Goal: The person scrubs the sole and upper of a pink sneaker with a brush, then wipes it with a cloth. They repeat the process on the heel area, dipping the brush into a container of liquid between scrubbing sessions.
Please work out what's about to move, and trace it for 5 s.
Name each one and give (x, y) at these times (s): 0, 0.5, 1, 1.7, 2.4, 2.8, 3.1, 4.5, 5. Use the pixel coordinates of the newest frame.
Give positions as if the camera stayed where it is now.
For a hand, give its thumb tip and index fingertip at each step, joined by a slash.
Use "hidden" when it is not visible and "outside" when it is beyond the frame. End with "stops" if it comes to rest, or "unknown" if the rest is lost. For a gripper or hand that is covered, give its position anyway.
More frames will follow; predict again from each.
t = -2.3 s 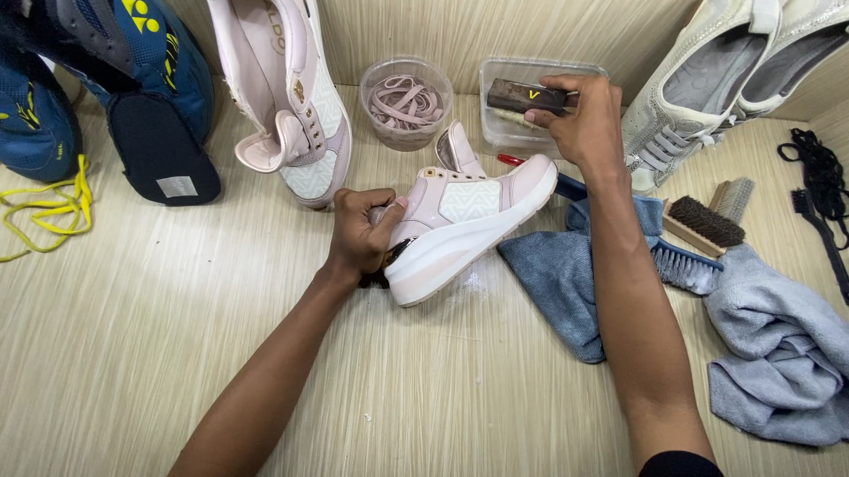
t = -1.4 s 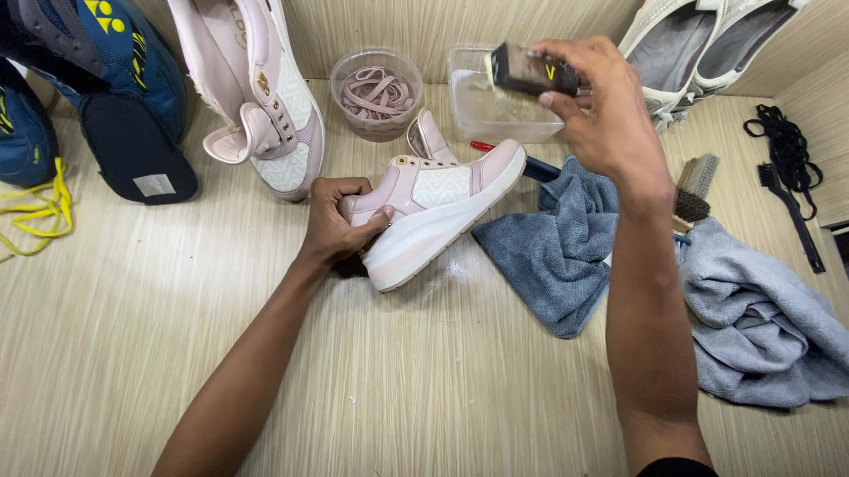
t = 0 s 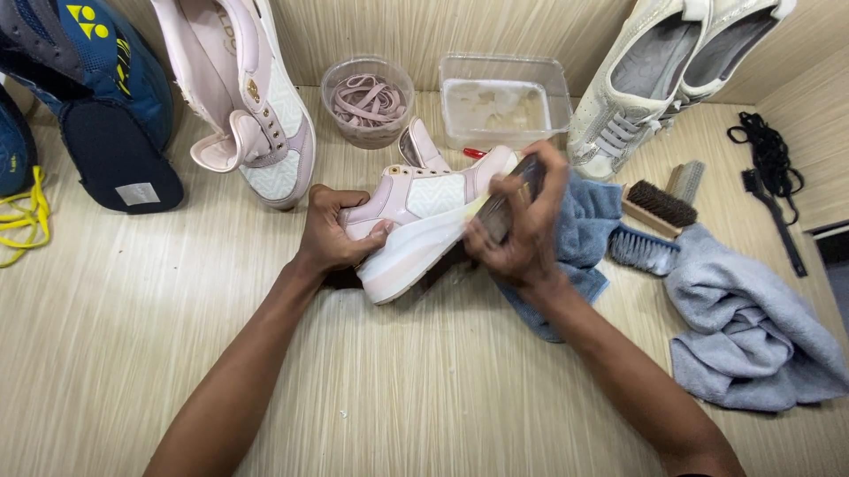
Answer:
pink and white sneaker: (427, 215) (432, 213) (431, 210) (425, 236) (437, 231) (436, 219) (436, 209) (451, 215) (449, 214)
dark block brush with yellow bristles: (508, 199) (535, 171) (524, 170) (523, 221) (548, 200) (500, 234) (441, 244) (521, 191) (493, 224)
left hand: (391, 222)/(354, 232) (396, 219)/(362, 229) (396, 223)/(361, 231) (390, 230)/(350, 238) (396, 230)/(358, 238) (409, 219)/(371, 233) (405, 206)/(381, 237) stops
right hand: (461, 227)/(494, 191) (503, 179)/(525, 163) (506, 173)/(520, 157) (494, 235)/(507, 206) (544, 190)/(543, 186) (463, 243)/(495, 213) (396, 269)/(430, 229) (481, 193)/(513, 193) (467, 234)/(490, 217)

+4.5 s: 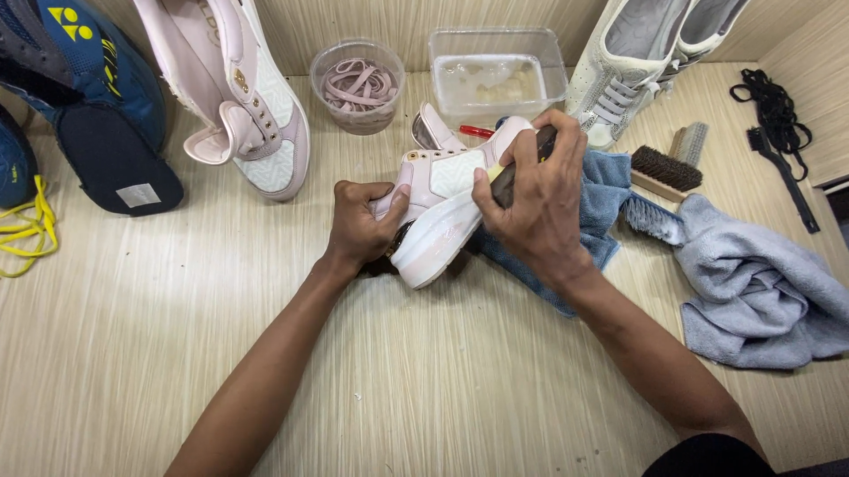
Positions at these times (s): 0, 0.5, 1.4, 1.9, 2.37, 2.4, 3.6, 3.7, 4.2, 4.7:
pink and white sneaker: (448, 196) (447, 195) (446, 193) (450, 196) (445, 193) (444, 197) (449, 192) (448, 195) (441, 192) (456, 180)
dark block brush with yellow bristles: (517, 166) (491, 201) (482, 213) (522, 164) (476, 223) (481, 211) (485, 221) (511, 169) (464, 220) (452, 225)
right hand: (477, 170)/(509, 169) (465, 214)/(488, 195) (453, 238)/(470, 207) (496, 169)/(521, 141) (457, 227)/(477, 190) (457, 230)/(476, 192) (459, 248)/(469, 221) (490, 186)/(507, 156) (439, 232)/(452, 208) (432, 243)/(444, 213)

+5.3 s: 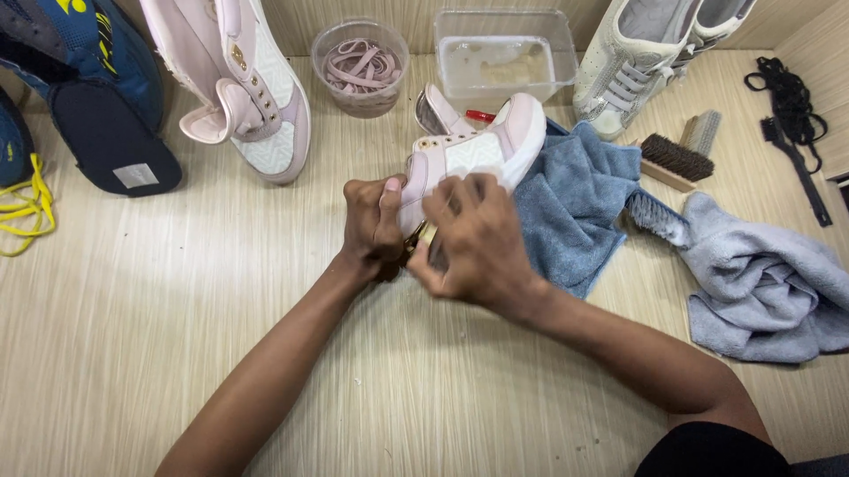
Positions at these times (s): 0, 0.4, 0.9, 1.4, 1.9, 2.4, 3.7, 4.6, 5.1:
pink and white sneaker: (464, 166) (446, 176) (453, 160) (441, 158) (424, 164) (445, 156) (451, 163) (440, 169) (444, 164)
dark block brush with yellow bristles: (444, 232) (481, 167) (459, 198) (424, 224) (465, 149) (436, 228) (466, 215) (473, 171) (468, 196)
left hand: (395, 185)/(394, 213) (411, 170)/(399, 205) (396, 163)/(384, 198) (385, 154)/(366, 187) (391, 157)/(375, 189) (393, 162)/(375, 194) (402, 162)/(378, 196) (404, 163)/(383, 197) (405, 166)/(382, 202)
right hand: (426, 248)/(434, 214) (433, 173)/(476, 144) (400, 251)/(422, 153) (386, 286)/(411, 207) (430, 165)/(465, 110) (393, 262)/(422, 225) (436, 246)/(455, 229) (437, 199)/(458, 173) (436, 223)/(448, 190)

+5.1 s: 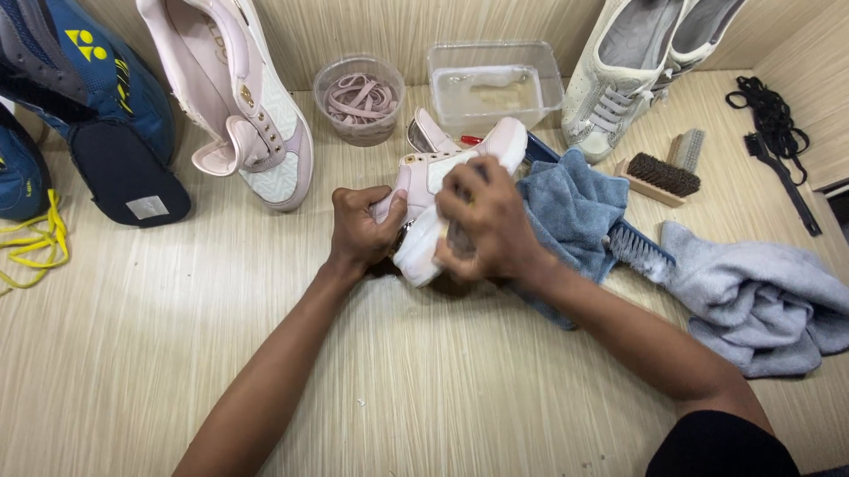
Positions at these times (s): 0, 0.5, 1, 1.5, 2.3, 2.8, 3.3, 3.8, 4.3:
dark block brush with yellow bristles: (464, 219) (497, 169) (458, 229) (464, 205) (456, 216) (479, 189) (463, 216) (509, 144) (505, 180)
right hand: (434, 246)/(445, 214) (456, 203)/(477, 183) (429, 260)/(441, 232) (430, 230)/(449, 206) (425, 244)/(441, 212) (445, 203)/(466, 180) (433, 243)/(449, 214) (482, 154)/(496, 143) (476, 194)/(493, 179)

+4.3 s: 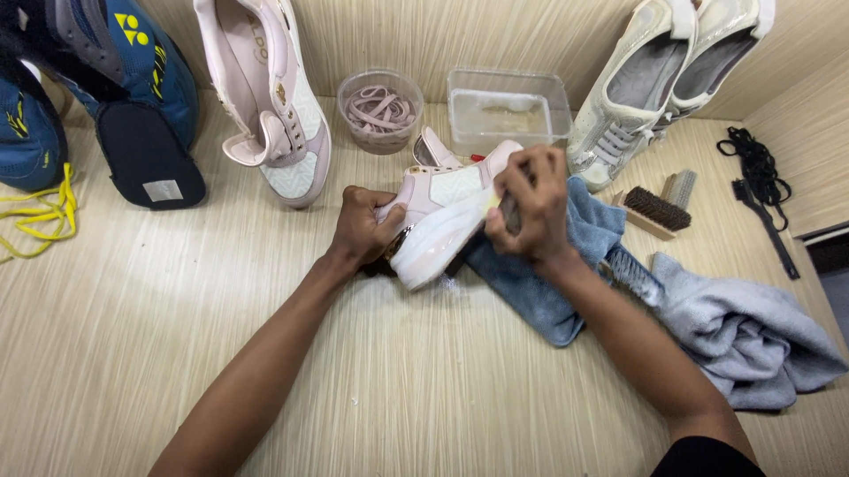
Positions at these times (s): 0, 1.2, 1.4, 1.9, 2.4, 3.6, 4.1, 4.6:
pink and white sneaker: (448, 205) (444, 222) (447, 224) (444, 223) (447, 224) (450, 237) stops
dark block brush with yellow bristles: (515, 199) (535, 201) (549, 168) (547, 197) (551, 180) (544, 192) (552, 182) (529, 206)
left hand: (405, 209)/(381, 231) (396, 219)/(376, 235) (395, 220)/(375, 236) (395, 216)/(376, 234) (394, 218)/(377, 236) (482, 181)/(465, 191) (480, 179)/(459, 190) (474, 178)/(457, 190)
right hand: (487, 209)/(503, 197) (507, 214)/(518, 180) (535, 155)/(531, 158) (528, 194)/(527, 182) (541, 167)/(541, 172) (531, 195)/(532, 173) (528, 184)/(535, 134) (497, 237)/(507, 175)

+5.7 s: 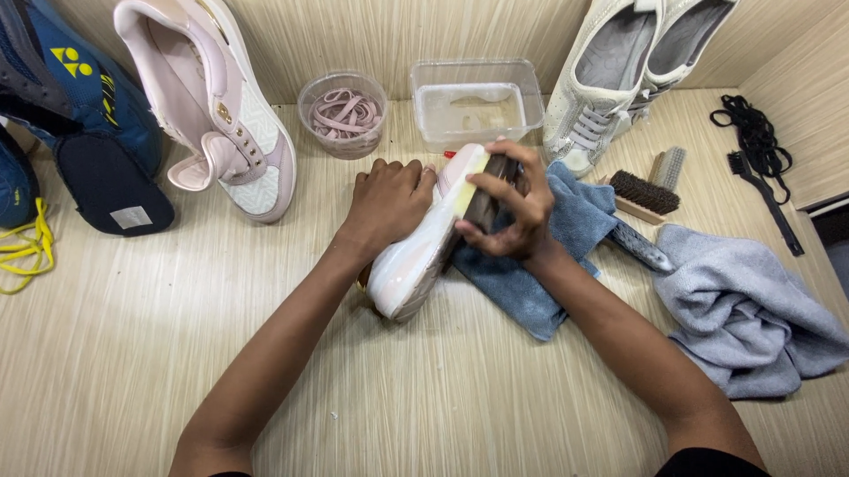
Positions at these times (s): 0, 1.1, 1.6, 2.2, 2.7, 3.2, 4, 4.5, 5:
pink and white sneaker: (422, 235) (425, 240) (425, 241) (428, 242) (427, 241) (427, 241) (428, 241) (408, 222) (415, 227)
dark block brush with yellow bristles: (488, 191) (493, 180) (496, 180) (505, 162) (482, 207) (504, 169) (504, 178) (497, 160) (510, 163)
left hand: (432, 172)/(419, 191) (438, 171)/(423, 190) (439, 174)/(422, 192) (439, 175)/(422, 192) (439, 175)/(422, 190) (439, 175)/(422, 193) (444, 176)/(426, 194) (421, 158)/(402, 171) (434, 167)/(417, 180)
right hand: (453, 229)/(469, 178) (465, 213)/(474, 150) (471, 207)/(480, 155) (495, 158)/(492, 118) (458, 253)/(452, 190) (487, 183)/(503, 120) (480, 202)/(504, 136) (481, 169)/(503, 123) (496, 163)/(511, 126)

